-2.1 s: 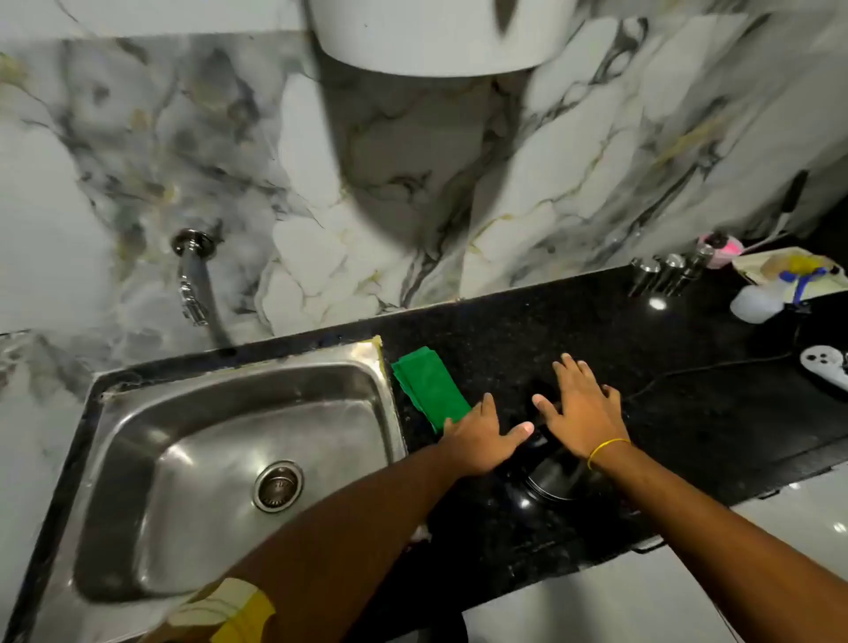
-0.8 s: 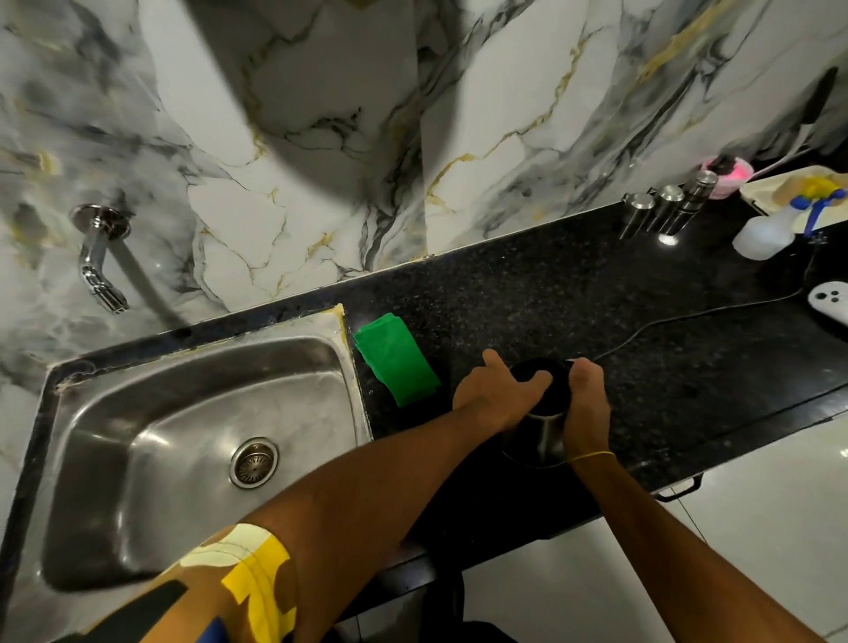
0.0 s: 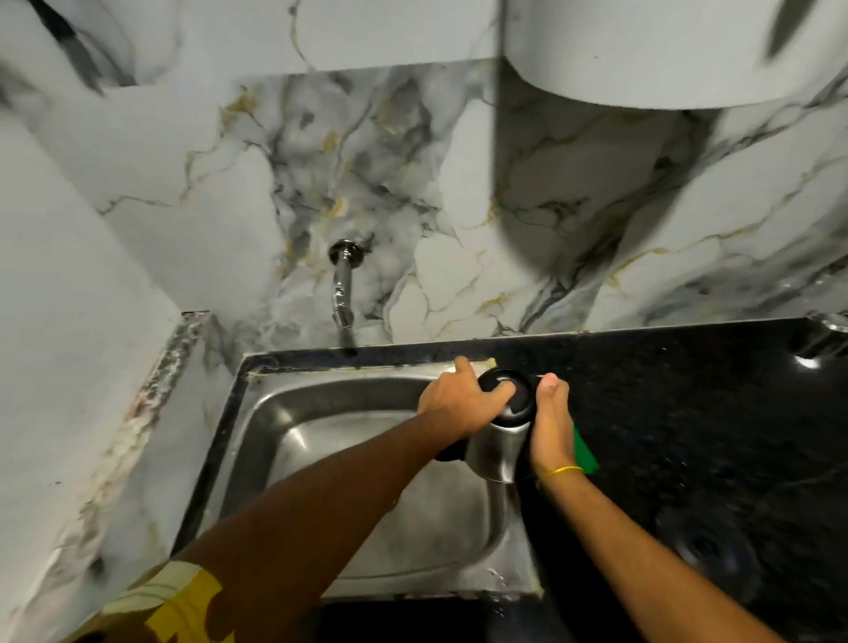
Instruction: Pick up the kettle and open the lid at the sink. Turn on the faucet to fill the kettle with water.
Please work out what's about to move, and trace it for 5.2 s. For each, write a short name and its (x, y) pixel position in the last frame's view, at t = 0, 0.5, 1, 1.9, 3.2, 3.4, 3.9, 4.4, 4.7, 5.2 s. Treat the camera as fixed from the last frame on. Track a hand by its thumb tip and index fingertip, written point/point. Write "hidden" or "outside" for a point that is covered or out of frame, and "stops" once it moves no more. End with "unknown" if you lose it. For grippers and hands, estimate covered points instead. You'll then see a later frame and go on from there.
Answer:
steel electric kettle with black lid: (500, 430) (344, 399) (340, 375) stops
left hand: (511, 384)/(467, 375) (342, 367)/(324, 374) (300, 348)/(310, 368) (312, 344)/(317, 364) (316, 343)/(321, 362) (316, 344)/(323, 360) (318, 345)/(327, 359) (318, 345)/(324, 367) stops
right hand: (548, 372)/(532, 382) (388, 335)/(364, 366) (348, 318)/(333, 311) (338, 311)/(324, 312) (389, 385)/(400, 352) (359, 397)/(385, 347) (343, 409)/(379, 346) (343, 406)/(391, 347) (343, 407)/(395, 353) (342, 406)/(376, 352)

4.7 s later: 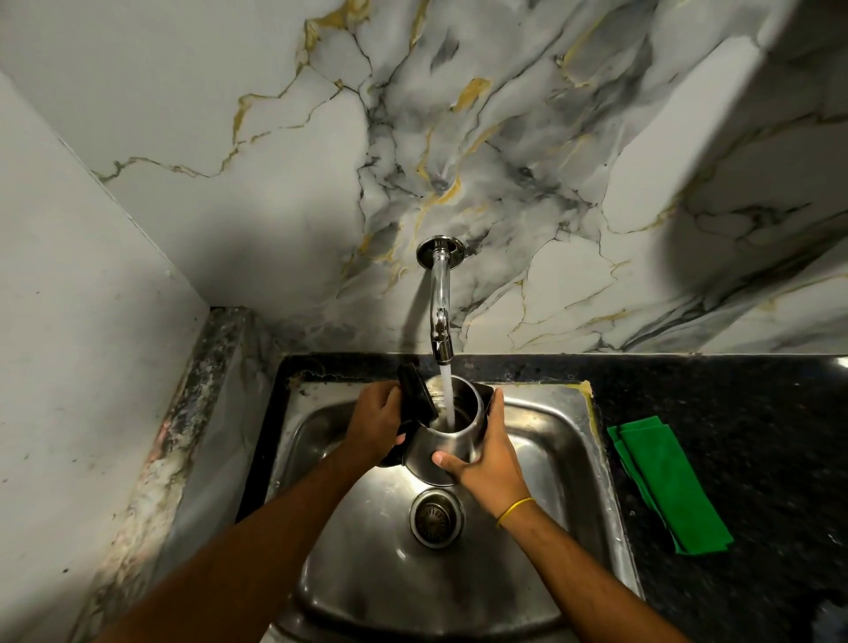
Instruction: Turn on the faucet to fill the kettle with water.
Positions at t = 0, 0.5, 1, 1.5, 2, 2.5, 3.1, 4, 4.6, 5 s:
right hand: (433, 462)/(494, 388) (433, 462)/(474, 389) (436, 460)/(478, 386) (436, 459)/(480, 387) (432, 455)/(488, 384) (437, 459)/(482, 385) (433, 458)/(491, 387) (431, 462)/(480, 389) (449, 365)/(473, 331) (423, 352)/(433, 329)

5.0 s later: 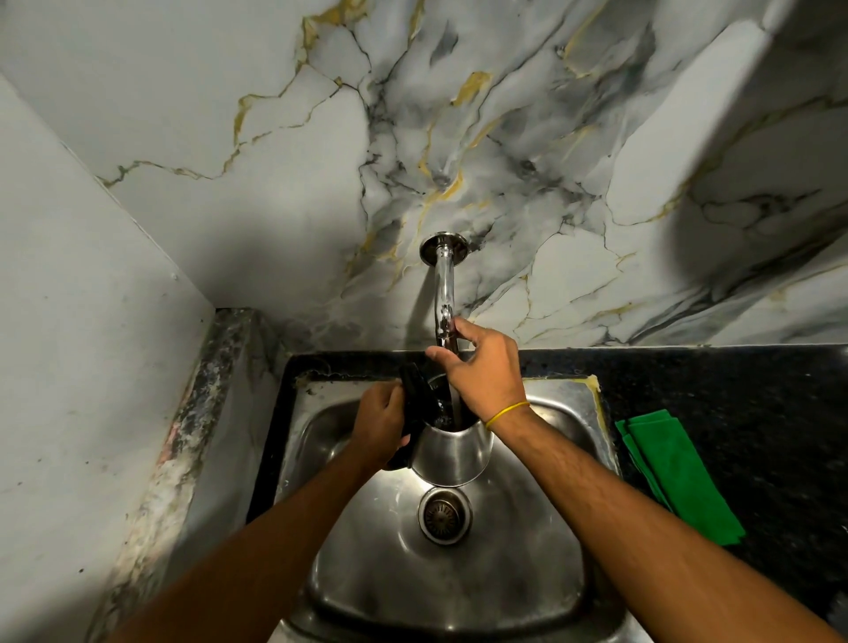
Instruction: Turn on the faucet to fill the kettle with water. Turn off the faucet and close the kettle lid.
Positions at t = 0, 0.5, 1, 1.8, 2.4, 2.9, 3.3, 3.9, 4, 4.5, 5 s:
steel electric kettle with black lid: (447, 437) (447, 440) (447, 440) (450, 434) (455, 438) (466, 459) (493, 497) (574, 581) (596, 594) outside outside
left hand: (405, 383)/(415, 409) (407, 387)/(422, 407) (404, 390)/(420, 407) (408, 386)/(427, 400) (411, 390)/(418, 420) (430, 400)/(424, 440) (455, 438)/(444, 481) (566, 535)/(481, 562) (604, 561)/(509, 572) outside/(746, 576) outside
right hand: (429, 349)/(438, 326) (432, 350)/(438, 325) (439, 352)/(450, 305) (450, 346)/(429, 336) (457, 353)/(441, 342) (513, 413)/(506, 408) (559, 460)/(520, 458) (643, 516)/(607, 480) (671, 530)/(626, 495) outside/(775, 570) outside

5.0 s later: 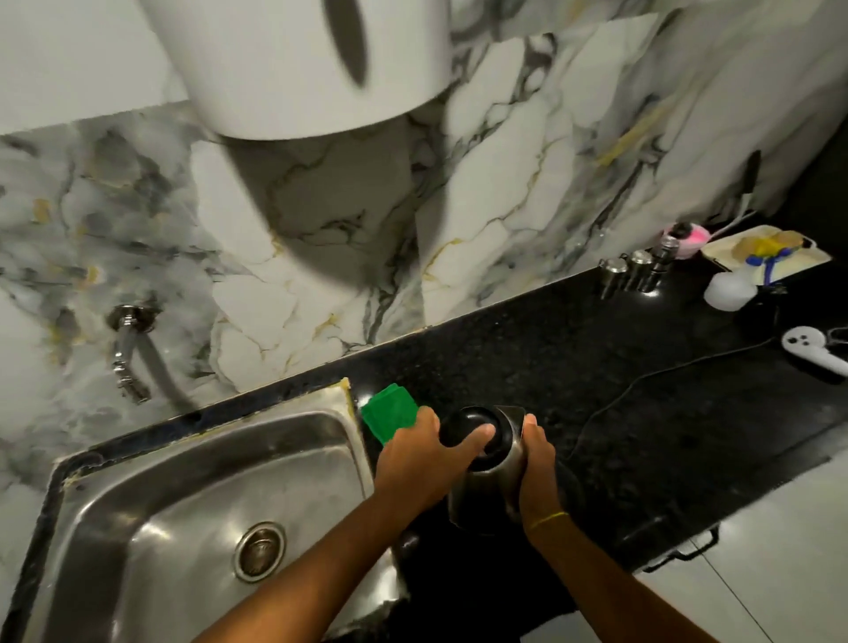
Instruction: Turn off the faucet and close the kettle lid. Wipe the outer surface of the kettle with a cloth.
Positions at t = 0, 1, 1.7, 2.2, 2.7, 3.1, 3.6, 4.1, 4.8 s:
steel electric kettle with black lid: (485, 467) (494, 470) (449, 496) (438, 507) (442, 518) (436, 501) (435, 519) (431, 512) (428, 509)
green cloth: (390, 412) (390, 412) (401, 424) (431, 384) (560, 548) (441, 524) (509, 496) (497, 530) (484, 549)
left hand: (491, 426)/(443, 439) (458, 475)/(453, 451) (418, 525)/(409, 494) (407, 523)/(399, 502) (407, 527)/(400, 501) (428, 531)/(402, 502) (401, 533)/(397, 500) (389, 520)/(394, 488) (384, 483)/(395, 483)
right hand: (532, 412)/(505, 425) (533, 427)/(505, 437) (397, 434)/(428, 403) (433, 396)/(433, 373) (500, 552)/(521, 551) (441, 587)/(439, 567) (476, 525)/(479, 523) (463, 556)/(465, 557) (484, 541)/(483, 547)

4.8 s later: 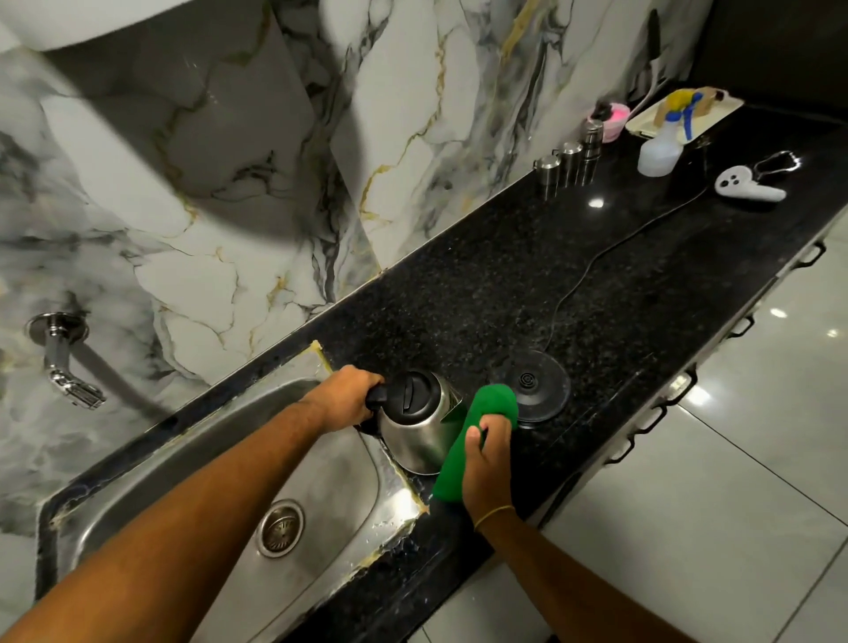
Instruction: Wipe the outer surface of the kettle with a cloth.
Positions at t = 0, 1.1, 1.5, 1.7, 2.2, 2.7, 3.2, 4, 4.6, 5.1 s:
steel electric kettle with black lid: (419, 420) (401, 430) (396, 429) (398, 429) (384, 429) (390, 429) (391, 432) (391, 431) (389, 424) (404, 422)
green cloth: (477, 432) (457, 426) (447, 442) (456, 439) (427, 386) (417, 363) (439, 385) (446, 406) (436, 406) (434, 372)
left hand: (370, 410)/(379, 406) (387, 385)/(387, 383) (387, 377)/(390, 376) (390, 376)/(391, 376) (397, 374)/(397, 376) (400, 360)/(398, 363) (393, 364)/(396, 358) (396, 366)/(394, 365) (392, 366)/(386, 365) (370, 379)/(374, 368)
right hand: (477, 428)/(478, 435) (452, 421)/(456, 425) (430, 465)/(431, 470) (452, 435)/(454, 440) (417, 430)/(420, 434) (421, 383)/(423, 386) (441, 417)/(441, 414) (444, 425)/(447, 423) (425, 453)/(426, 449) (442, 395)/(445, 401)

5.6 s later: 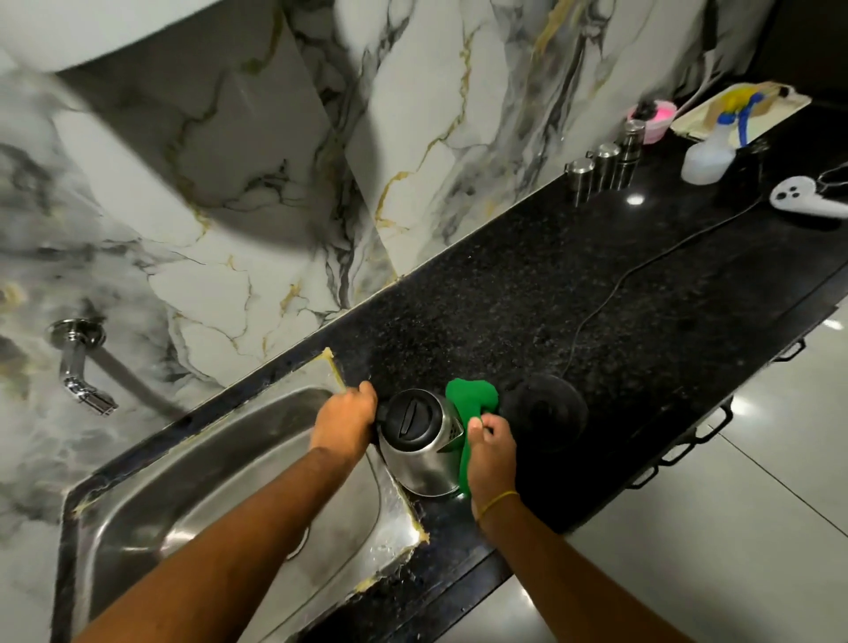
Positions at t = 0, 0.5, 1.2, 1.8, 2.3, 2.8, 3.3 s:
steel electric kettle with black lid: (423, 439) (435, 447) (380, 420) (491, 363) (549, 378) stops
green cloth: (470, 414) (493, 495) (479, 470) (501, 491) stops
left hand: (362, 418)/(363, 405) (383, 456)/(377, 450) (346, 452)/(327, 457) (458, 397)/(442, 399) (529, 406)/(514, 409) (522, 412)/(511, 406) (525, 414)/(511, 416)
right hand: (473, 423)/(472, 424) (509, 475)/(510, 476) (491, 485)/(475, 439) (524, 403)/(505, 317) (585, 413)/(557, 339) (577, 423)/(563, 348) (580, 421)/(559, 347)

